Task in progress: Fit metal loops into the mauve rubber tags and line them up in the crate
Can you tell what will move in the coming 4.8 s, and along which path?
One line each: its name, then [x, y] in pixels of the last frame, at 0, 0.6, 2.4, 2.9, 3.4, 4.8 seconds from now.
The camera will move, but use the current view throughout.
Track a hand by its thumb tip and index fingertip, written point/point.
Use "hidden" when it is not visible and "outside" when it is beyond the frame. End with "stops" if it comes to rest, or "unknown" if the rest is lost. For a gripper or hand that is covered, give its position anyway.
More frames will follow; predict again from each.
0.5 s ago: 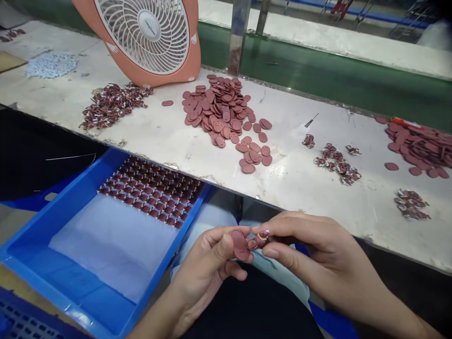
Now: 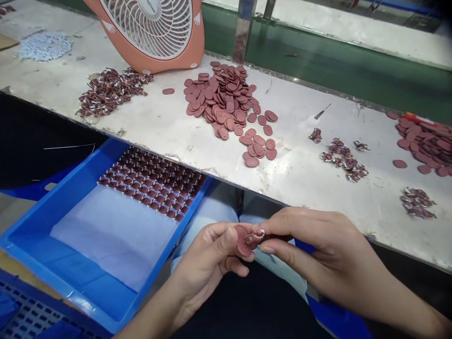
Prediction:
mauve oval rubber tag: [242, 241] [242, 238] [243, 234] [251, 260] [248, 248] [225, 225]
small brown metal loop piece: [255, 237] [249, 240] hidden hidden [261, 279] [224, 222]
left hand: [238, 228]/[251, 252] [239, 224]/[249, 243] [239, 226]/[251, 225] [261, 273]/[261, 247] [248, 256]/[259, 239] [213, 209]/[232, 221]

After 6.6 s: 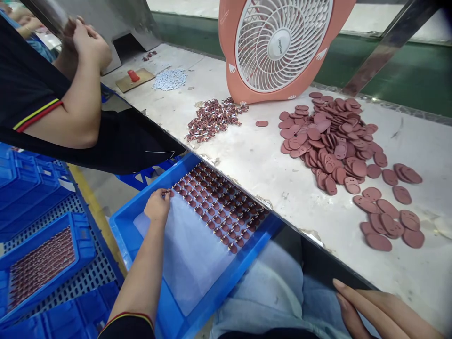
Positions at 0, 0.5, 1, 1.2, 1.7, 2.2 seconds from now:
mauve oval rubber tag: [169, 194] [168, 193] [177, 194] [183, 195] stops
mauve oval rubber tag: [379, 242] [379, 242] [379, 242] [382, 235] [371, 253] outside
left hand: [171, 194]/[165, 190] [171, 192]/[165, 189] [221, 193]/[217, 188] [377, 269]/[393, 244] [372, 269]/[408, 283] outside

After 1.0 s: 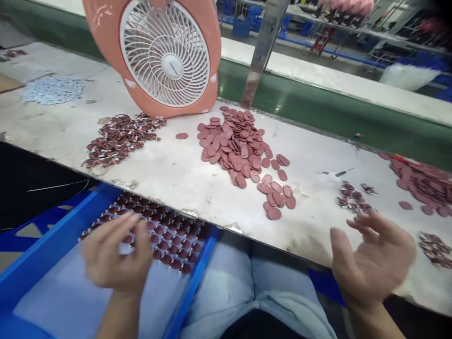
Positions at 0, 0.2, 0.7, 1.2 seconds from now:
clear glue bottle with needle tip: [321, 180] [321, 180] [337, 194] [339, 264]
mauve oval rubber tag: [273, 214] [274, 212] [270, 229] [293, 245]
left hand: [144, 223]/[134, 221] [271, 241]/[273, 219] [271, 242]/[287, 242] [314, 277]/[304, 264]
right hand: [327, 228]/[364, 210] [312, 204]/[343, 180] [331, 200]/[337, 186] [315, 280]/[315, 245]

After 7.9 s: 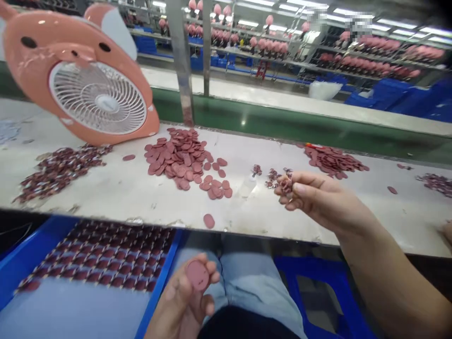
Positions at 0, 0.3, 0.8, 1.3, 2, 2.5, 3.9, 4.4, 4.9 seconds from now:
mauve oval rubber tag: [197, 276] [203, 307] [203, 313] [208, 302] [211, 297] [210, 295] [210, 298] [210, 289] [213, 291]
small brown metal loop piece: [286, 187] [235, 282] [217, 292] [215, 297] [213, 295] [213, 293] hidden [220, 302] [220, 304]
left hand: [191, 276]/[204, 262] [192, 302]/[211, 281] [195, 303]/[213, 312] [201, 294]/[214, 310] [204, 285]/[217, 304] [203, 284]/[214, 301] [211, 299]/[224, 292] [210, 284]/[222, 282] [211, 283]/[225, 291]
right hand: [291, 187]/[283, 184] [239, 288]/[230, 272] [225, 306]/[209, 298] [228, 306]/[210, 303] [225, 302]/[210, 303] [222, 296]/[222, 311] unknown

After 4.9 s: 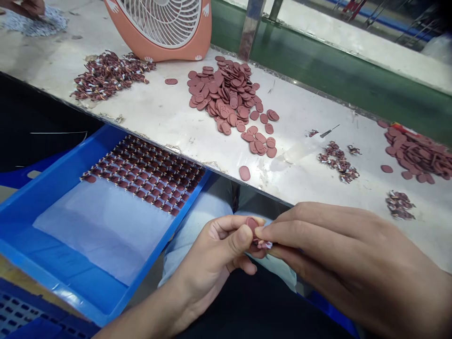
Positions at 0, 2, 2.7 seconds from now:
mauve oval rubber tag: [253, 230] [245, 226] [231, 215]
small brown metal loop piece: [263, 244] [259, 247] [237, 213]
left hand: [255, 222]/[263, 235] [247, 228]/[259, 223] [224, 205]/[236, 214]
right hand: [280, 247]/[260, 244] [269, 249]/[250, 239] [243, 222]/[230, 208]

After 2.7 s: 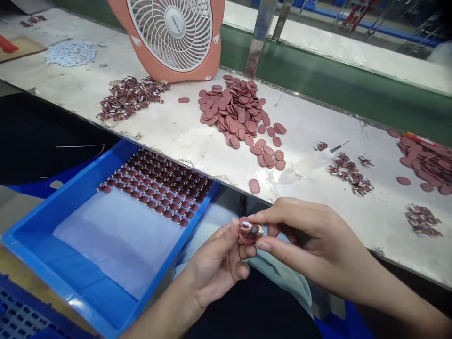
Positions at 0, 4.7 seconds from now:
mauve oval rubber tag: [246, 231] [134, 164]
right hand: [259, 239]/[246, 225] [316, 252]/[279, 286]

